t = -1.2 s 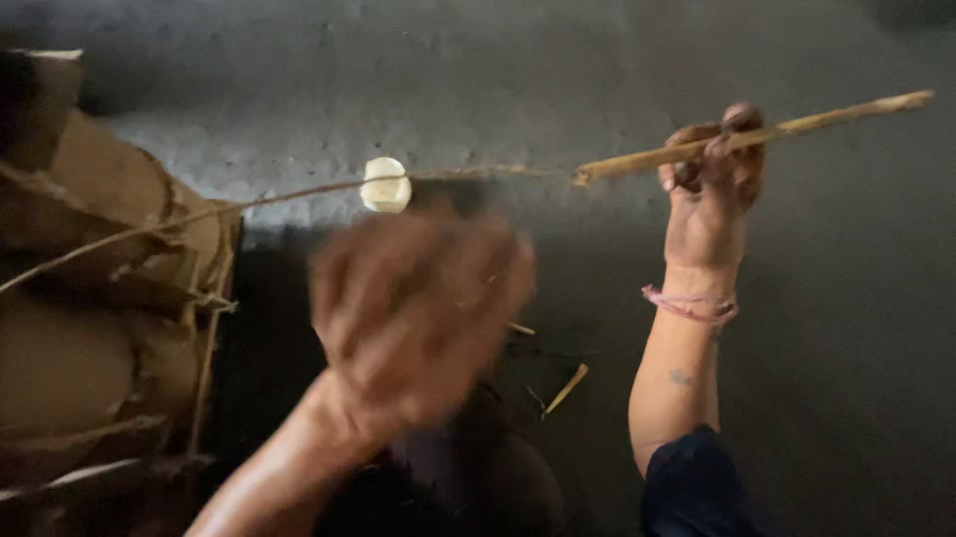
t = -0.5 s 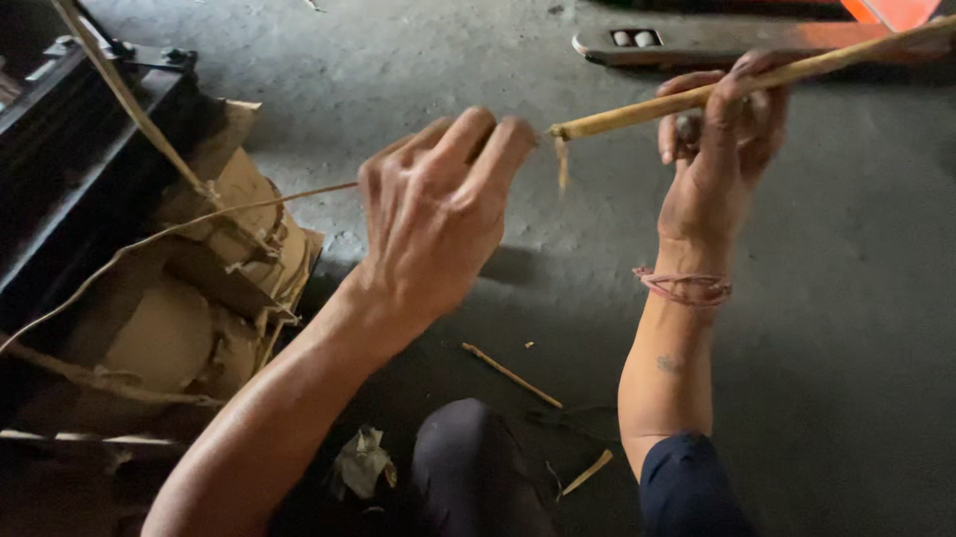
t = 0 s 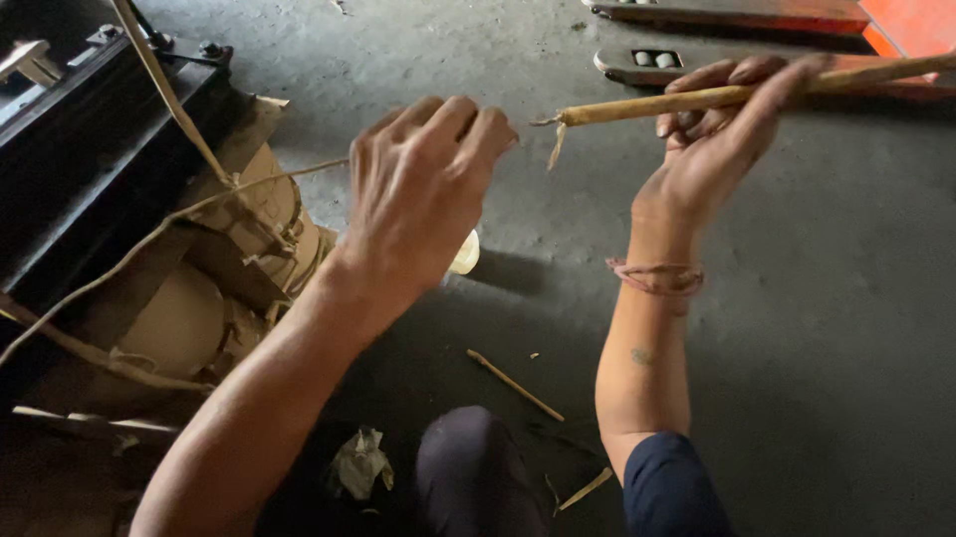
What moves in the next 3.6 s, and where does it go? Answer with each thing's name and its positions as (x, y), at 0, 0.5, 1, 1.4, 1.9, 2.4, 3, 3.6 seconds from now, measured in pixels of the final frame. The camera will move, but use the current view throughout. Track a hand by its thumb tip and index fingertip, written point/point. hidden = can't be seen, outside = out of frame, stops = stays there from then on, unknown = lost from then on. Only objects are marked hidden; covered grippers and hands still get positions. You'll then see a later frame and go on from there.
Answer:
tan paper tube: (769, 90) (715, 24) (678, 30) (732, 96) (693, 159) (738, 137) (742, 147) hidden
long thin paper-wrapped wire: (261, 180) (238, 202) (251, 206) (239, 200) (262, 210) (261, 222) (280, 223) (281, 223)
left hand: (502, 137)/(513, 131) (490, 137)/(503, 121) (476, 134)/(502, 115) (484, 140)/(500, 142) (506, 147)/(533, 149) (505, 187)/(524, 190) (505, 186)/(522, 187) (516, 201)/(530, 198)
right hand: (794, 76)/(725, 78) outside/(711, 19) outside/(679, 9) (657, 94)/(670, 80) (583, 109)/(624, 162) (561, 133)/(602, 165) (560, 135)/(602, 162) (760, 243)/(748, 268)

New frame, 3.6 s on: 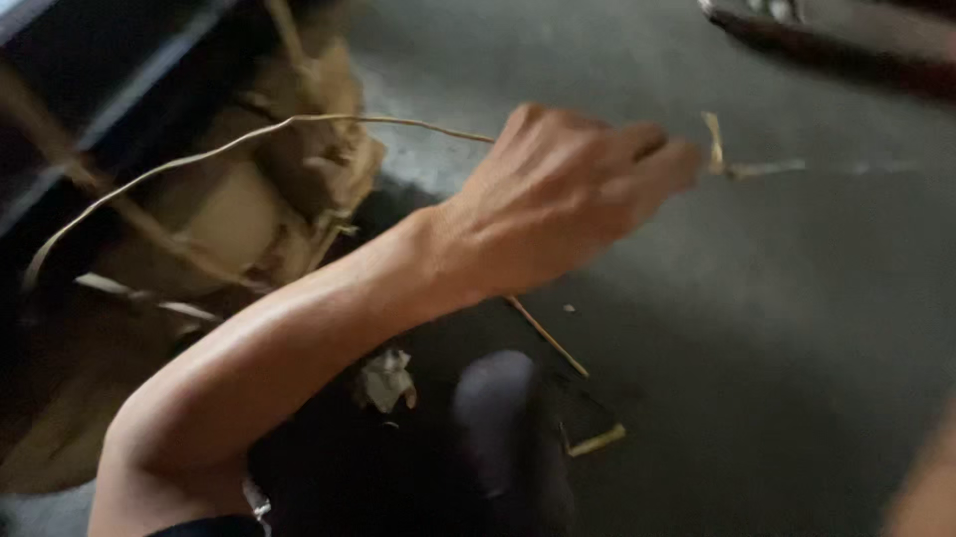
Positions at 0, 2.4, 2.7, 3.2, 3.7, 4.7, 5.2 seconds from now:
tan paper tube: hidden (569, 326) (854, 330) (935, 322) (826, 257) (695, 161) (715, 22)
long thin paper-wrapped wire: (388, 121) (663, 201) (492, 191) (507, 213) (489, 219) (300, 131) (134, 145)
left hand: (662, 140)/(681, 139) (660, 198)/(654, 182) (668, 224)/(674, 219) (668, 253)/(673, 247) (669, 246)/(671, 242) (491, 144)/(496, 151) (353, 66)/(350, 70)
right hand: (888, 237)/(854, 262) (575, 340)/(582, 341) (786, 327)/(749, 306) (890, 307)/(855, 280) (768, 253)/(734, 247) (600, 139)/(593, 146) (588, 8)/(578, 21)

